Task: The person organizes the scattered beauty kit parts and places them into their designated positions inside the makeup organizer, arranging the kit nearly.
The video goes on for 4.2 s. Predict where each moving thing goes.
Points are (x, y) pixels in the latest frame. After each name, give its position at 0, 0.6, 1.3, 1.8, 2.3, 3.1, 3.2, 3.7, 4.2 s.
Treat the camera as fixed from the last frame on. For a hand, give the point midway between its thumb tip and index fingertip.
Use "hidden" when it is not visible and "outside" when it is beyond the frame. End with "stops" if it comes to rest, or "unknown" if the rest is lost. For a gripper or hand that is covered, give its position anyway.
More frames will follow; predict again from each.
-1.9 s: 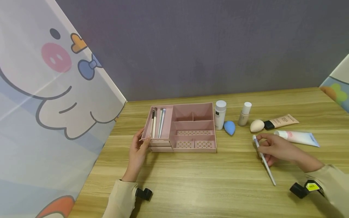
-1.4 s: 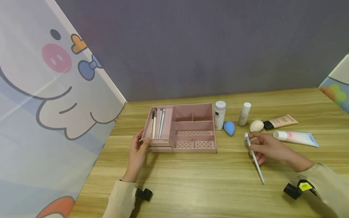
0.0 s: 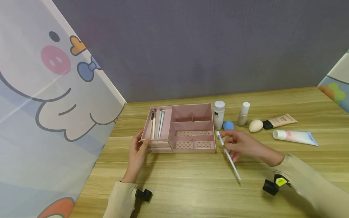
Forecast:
slim white makeup brush: (228, 156) (216, 156) (203, 150) (192, 145) (184, 137) (175, 126) (174, 125) (169, 122) (168, 117)
right hand: (224, 144) (210, 145) (195, 140) (185, 134) (177, 126) (170, 116) (169, 115) (166, 112) (168, 108)

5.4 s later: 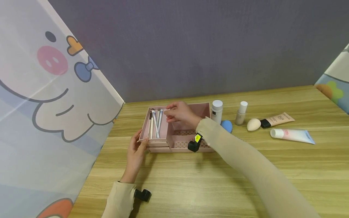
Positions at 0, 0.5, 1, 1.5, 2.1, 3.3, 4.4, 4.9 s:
white bottle with dark label: (217, 114) (217, 114) (217, 114) (217, 114) (217, 114) (216, 115) (216, 107) (216, 102)
right hand: (163, 111) (163, 111) (170, 113) (185, 111) (206, 101) (216, 105) (217, 96) (214, 89)

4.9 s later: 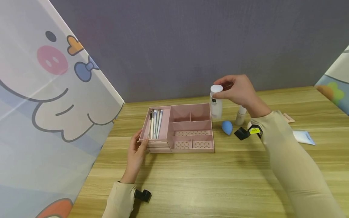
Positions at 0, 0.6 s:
white bottle with dark label: (216, 102) (205, 98)
right hand: (215, 89) (204, 86)

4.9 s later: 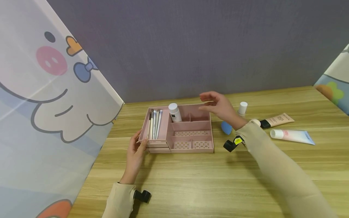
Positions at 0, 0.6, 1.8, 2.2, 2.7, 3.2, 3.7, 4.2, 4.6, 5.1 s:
small foundation bottle with white cap: (242, 111) (242, 111) (240, 114) (241, 114) (239, 108) (230, 105) (216, 103) (197, 107) (188, 107) (185, 112)
right hand: (200, 101) (222, 100) (245, 104) (245, 105) (244, 99) (234, 95) (218, 93) (197, 97) (189, 98) (184, 106)

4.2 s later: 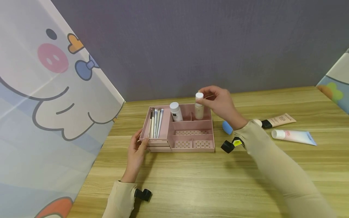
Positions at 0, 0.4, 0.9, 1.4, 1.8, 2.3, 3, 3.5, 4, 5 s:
small foundation bottle with white cap: (199, 106) (190, 107) (187, 111) stops
right hand: (199, 96) (190, 97) (185, 105) (185, 110) (185, 112) (188, 108) (211, 103) (234, 102) (256, 105) (297, 113)

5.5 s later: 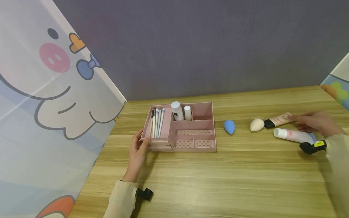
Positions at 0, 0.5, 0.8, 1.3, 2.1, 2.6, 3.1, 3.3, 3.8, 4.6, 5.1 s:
beige BB cream tube with black cap: (279, 121) (278, 119) (278, 118) (277, 113) (275, 103) (263, 101) (250, 104) (245, 106) (233, 109) (224, 110) (221, 108)

